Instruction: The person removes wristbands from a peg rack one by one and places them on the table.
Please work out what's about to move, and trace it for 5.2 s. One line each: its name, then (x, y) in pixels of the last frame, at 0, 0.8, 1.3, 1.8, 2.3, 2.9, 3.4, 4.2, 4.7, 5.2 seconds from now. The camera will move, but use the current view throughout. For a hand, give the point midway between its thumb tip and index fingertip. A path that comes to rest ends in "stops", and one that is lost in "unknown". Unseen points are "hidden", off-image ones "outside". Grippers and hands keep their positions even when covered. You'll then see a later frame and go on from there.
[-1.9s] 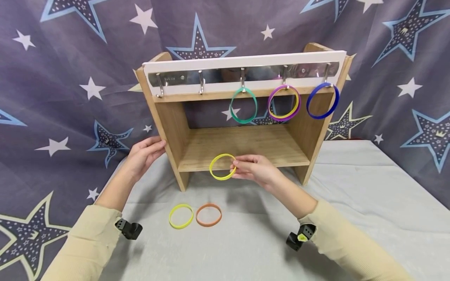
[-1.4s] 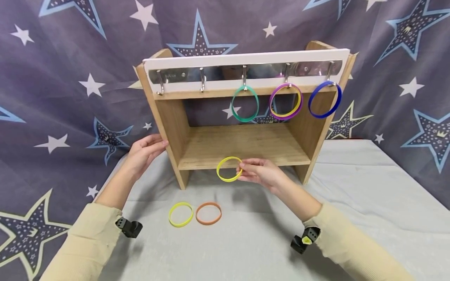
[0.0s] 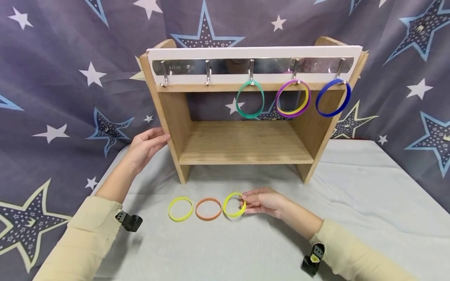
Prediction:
right hand: (237, 199) (242, 196) (245, 184) (247, 159) (254, 134) (268, 104) (261, 103) (257, 98) (253, 98) (254, 96)

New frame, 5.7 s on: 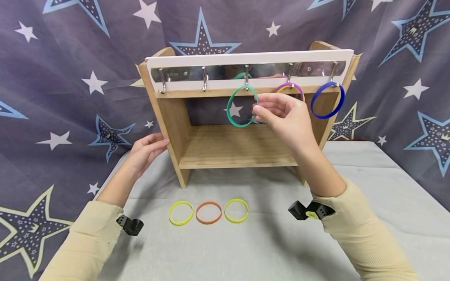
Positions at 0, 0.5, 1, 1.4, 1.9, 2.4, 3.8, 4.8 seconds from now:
green wristband: (243, 107) (247, 125) (251, 140) (251, 154) (255, 170) (259, 187) (261, 213) (263, 214)
right hand: (249, 104) (252, 118) (257, 134) (257, 148) (259, 163) (261, 178) (261, 202) (270, 190)

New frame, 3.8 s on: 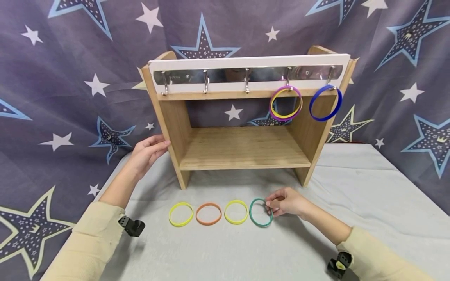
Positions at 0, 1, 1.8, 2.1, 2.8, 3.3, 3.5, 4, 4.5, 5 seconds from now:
purple wristband: (286, 104) (286, 104) (286, 104) (286, 104) (286, 104) (286, 104) (287, 105) (287, 105) (285, 102) (278, 112)
right hand: (261, 203) (269, 191) (280, 161) (282, 151) (289, 132) (294, 115) (292, 112) (293, 103) (293, 99) (287, 110)

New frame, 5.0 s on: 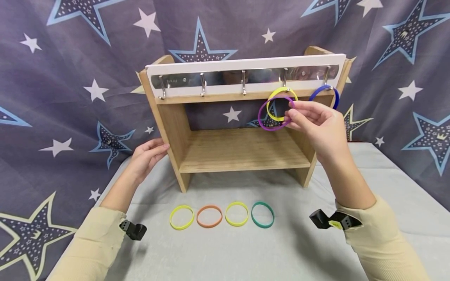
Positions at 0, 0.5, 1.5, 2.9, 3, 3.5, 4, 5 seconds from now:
purple wristband: (276, 113) (274, 131) (279, 156) (288, 189) (286, 195) (287, 213) stops
right hand: (284, 110) (281, 126) (285, 150) (290, 182) (288, 186) (286, 202) (291, 199) (295, 153)

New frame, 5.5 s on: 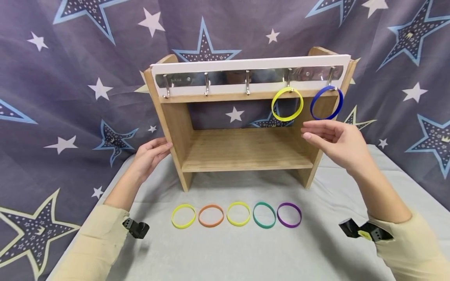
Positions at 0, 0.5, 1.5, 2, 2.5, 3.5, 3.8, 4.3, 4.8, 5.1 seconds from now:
yellow wristband: (288, 105) (288, 105) (279, 104) (276, 101) (278, 99) (282, 129) (285, 137) (287, 153) (295, 170) (302, 181)
right hand: (297, 131) (301, 109) (286, 107) (280, 106) (286, 100) (289, 127) (290, 135) (293, 151) (301, 167) (307, 174)

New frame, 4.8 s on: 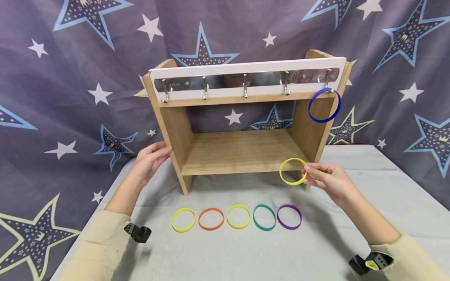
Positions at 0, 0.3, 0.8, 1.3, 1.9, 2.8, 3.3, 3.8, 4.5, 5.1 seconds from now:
yellow wristband: (293, 171) (300, 182) (312, 201) (318, 217) stops
right hand: (299, 168) (305, 176) (311, 194) (319, 209) (315, 197) (313, 148) (318, 132) (327, 120) (332, 104) (338, 100)

